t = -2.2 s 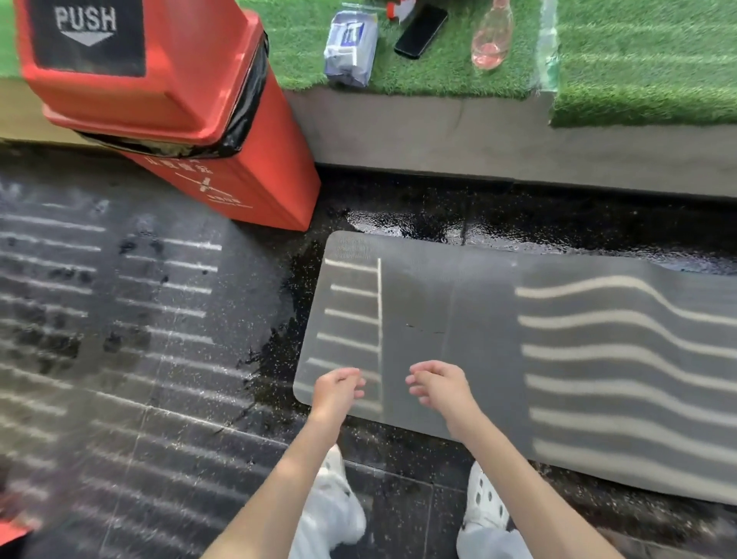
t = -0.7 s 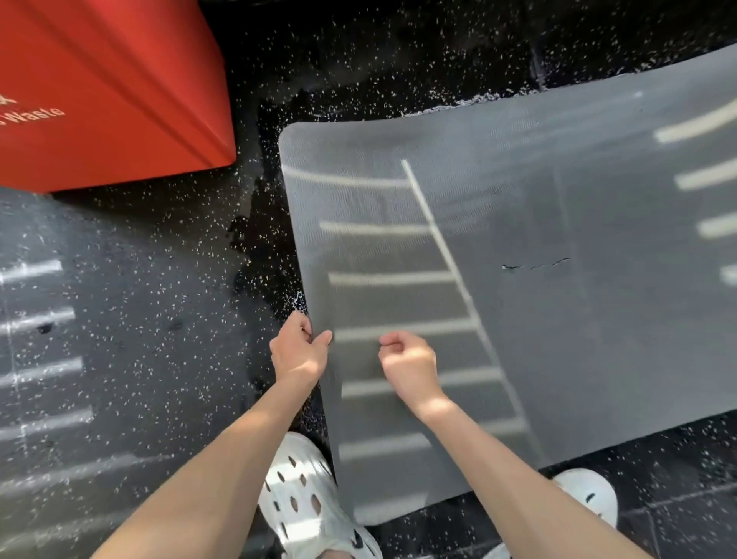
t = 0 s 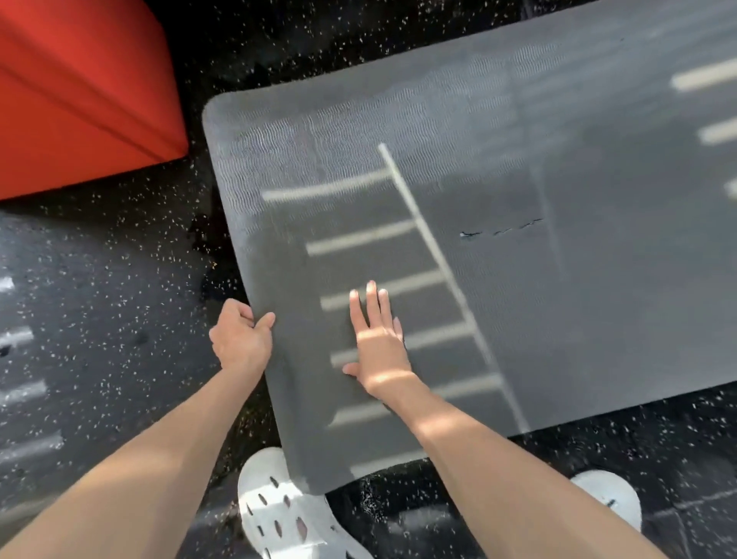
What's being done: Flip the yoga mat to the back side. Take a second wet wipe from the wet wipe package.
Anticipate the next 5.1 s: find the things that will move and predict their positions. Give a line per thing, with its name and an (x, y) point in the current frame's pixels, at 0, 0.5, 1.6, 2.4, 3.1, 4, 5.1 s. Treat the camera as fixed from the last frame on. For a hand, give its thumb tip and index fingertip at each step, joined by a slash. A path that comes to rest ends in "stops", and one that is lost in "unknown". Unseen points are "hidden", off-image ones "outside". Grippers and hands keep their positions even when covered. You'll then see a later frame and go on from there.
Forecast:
gray yoga mat: (507, 242) (611, 231) stops
left hand: (267, 313)/(253, 318) (370, 398)/(350, 328) unknown
right hand: (346, 364)/(356, 291) (425, 334)/(410, 274) unknown

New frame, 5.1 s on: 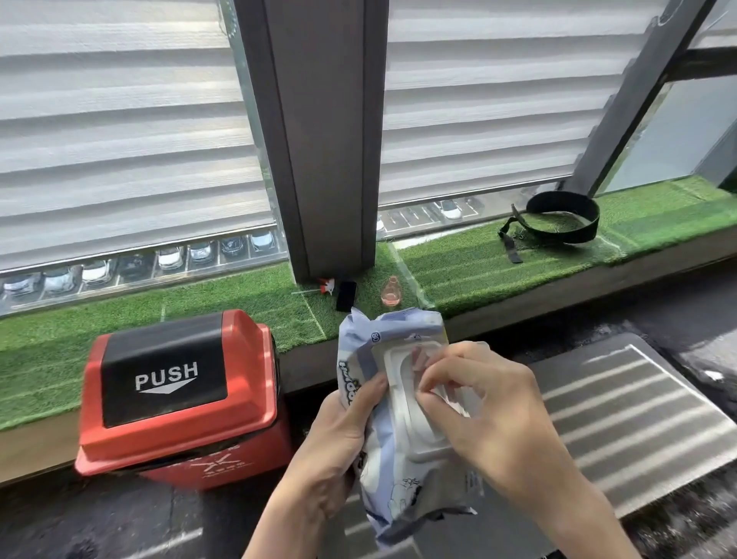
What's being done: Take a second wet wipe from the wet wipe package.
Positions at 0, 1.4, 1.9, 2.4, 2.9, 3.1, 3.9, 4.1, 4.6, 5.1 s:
wet wipe package: (400, 415) (404, 409) (392, 399) (370, 377) (348, 372) (346, 373) (347, 356) (326, 332) (309, 305) (308, 317)
white wet wipe: hidden (440, 379) (468, 344) (491, 368) (413, 355) (404, 362) (394, 332) (362, 313) (324, 300) (337, 312)
left hand: (388, 370)/(411, 380) (389, 365)/(405, 366) (376, 362)/(394, 362) (343, 340)/(365, 338) (326, 338)/(350, 336) (333, 338)/(354, 340) (345, 337)/(347, 339) (330, 314)/(328, 328) (309, 294)/(300, 309) (311, 297)/(306, 293)
right hand: (420, 392)/(422, 392) (454, 372)/(464, 384) (463, 276)/(468, 278) (434, 310)/(441, 300) (370, 356)/(360, 322) (369, 360)/(355, 325) (392, 313)/(375, 308) (365, 297)/(353, 291) (329, 288)/(323, 287) (347, 305)/(338, 302)

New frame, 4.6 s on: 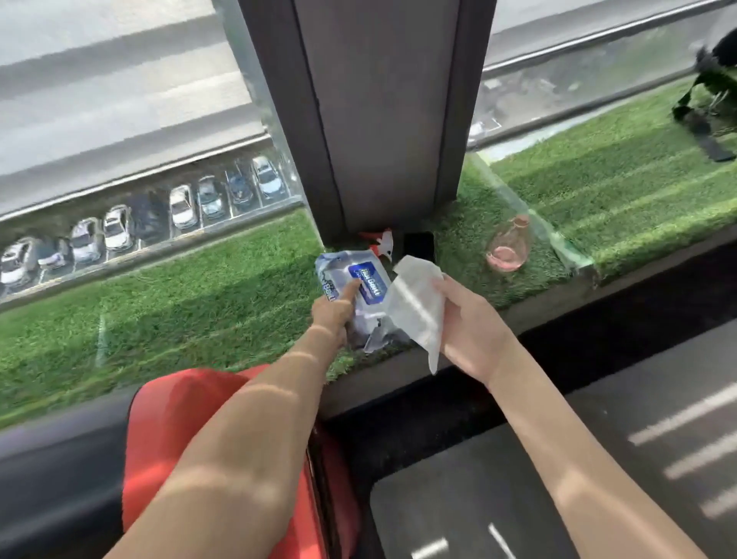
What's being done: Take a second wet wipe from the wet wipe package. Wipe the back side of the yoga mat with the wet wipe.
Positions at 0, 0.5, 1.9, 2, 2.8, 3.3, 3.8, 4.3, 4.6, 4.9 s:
wet wipe package: (360, 297) (362, 322) (362, 322) (362, 322) (362, 322) (362, 322) (362, 322) (362, 322) hidden hidden
white wet wipe: (417, 305) (440, 324) outside outside outside outside outside outside outside outside
left hand: (360, 277)/(344, 305) (362, 280)/(351, 271) outside outside unknown
right hand: (430, 274)/(404, 270) (464, 303)/(438, 297) outside outside outside outside outside outside outside outside

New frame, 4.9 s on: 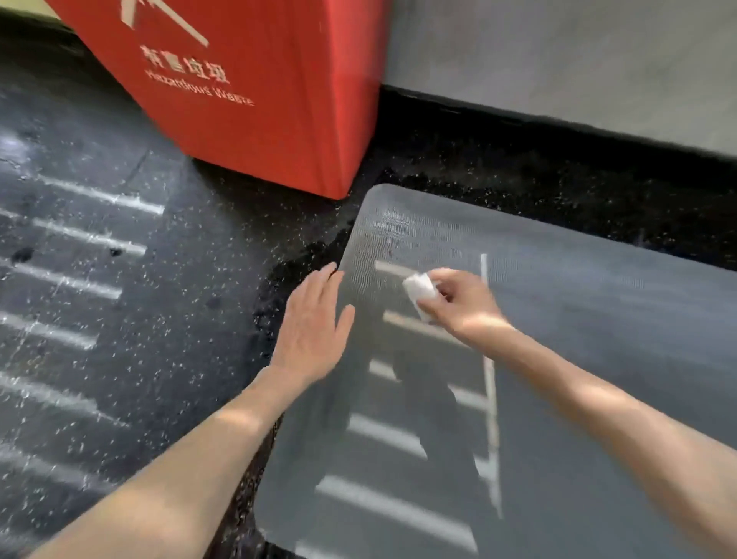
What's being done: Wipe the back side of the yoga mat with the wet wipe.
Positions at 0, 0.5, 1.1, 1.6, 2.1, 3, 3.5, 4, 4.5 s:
white wet wipe: (420, 290) (378, 185) (369, 189) (361, 199) (349, 242) (338, 282) (325, 327) (308, 363) (292, 388)
left hand: (348, 304)/(336, 269) (330, 298)/(333, 271) (329, 299)/(334, 272) (327, 299)/(331, 272) (327, 296)/(330, 269) (324, 293)/(329, 267) (318, 289)/(333, 267) (332, 298)/(336, 270) (332, 301)/(335, 272)
right hand: (414, 288)/(418, 301) (389, 185)/(381, 189) (380, 196)/(374, 197) (369, 198)/(368, 200) (360, 245)/(354, 250) (348, 287)/(344, 287) (337, 336)/(332, 338) (319, 372)/(313, 376) (297, 392)/(301, 392)

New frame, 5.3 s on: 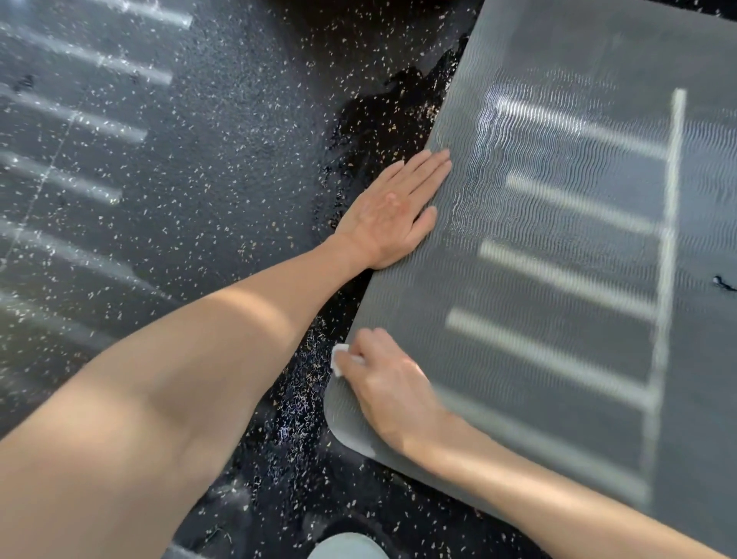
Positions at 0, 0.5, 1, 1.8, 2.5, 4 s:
white wet wipe: (340, 360) (350, 412) (376, 390) (444, 214) (475, 166) outside
left hand: (433, 209)/(440, 165) (433, 208)/(441, 162) (429, 201)/(436, 159) (427, 196)/(435, 151) (457, 157)/(458, 110) (443, 165)/(446, 129)
right hand: (350, 376)/(348, 371) (350, 425)/(360, 425) (385, 399)/(377, 403) (454, 225)/(453, 227) (486, 175)/(481, 181) (567, 2)/(564, 21)

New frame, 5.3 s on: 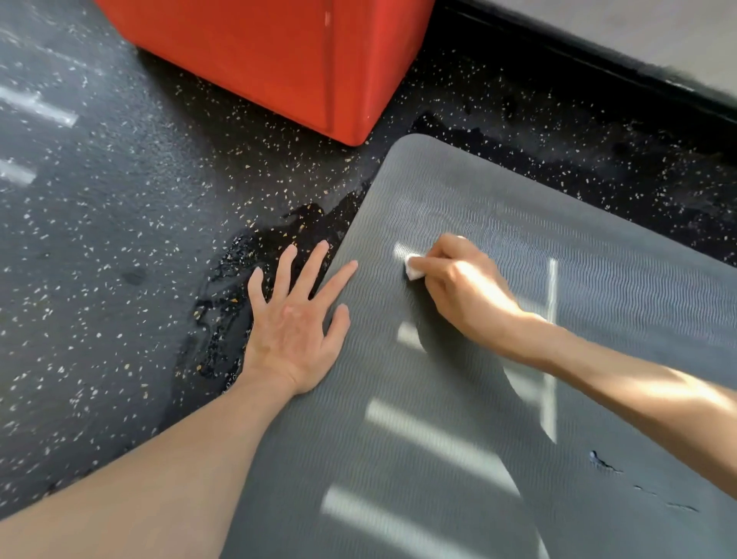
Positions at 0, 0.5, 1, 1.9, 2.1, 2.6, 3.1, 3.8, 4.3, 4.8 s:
white wet wipe: (413, 267) (386, 369) (386, 356) (345, 460) outside outside outside outside (364, 513) (392, 425)
left hand: (342, 304)/(348, 259) (342, 304)/(348, 256) (344, 305)/(350, 257) (342, 301)/(350, 259) (342, 303)/(348, 259) (329, 431)/(333, 369) (319, 463)/(325, 398) (320, 461)/(323, 397) (322, 461)/(324, 400) (391, 299)/(386, 252)
right hand: (416, 276)/(425, 282) (382, 376)/(399, 372) (392, 360)/(384, 364) (349, 467)/(365, 476) outside outside outside outside (363, 531)/(370, 534) (396, 433)/(398, 435)

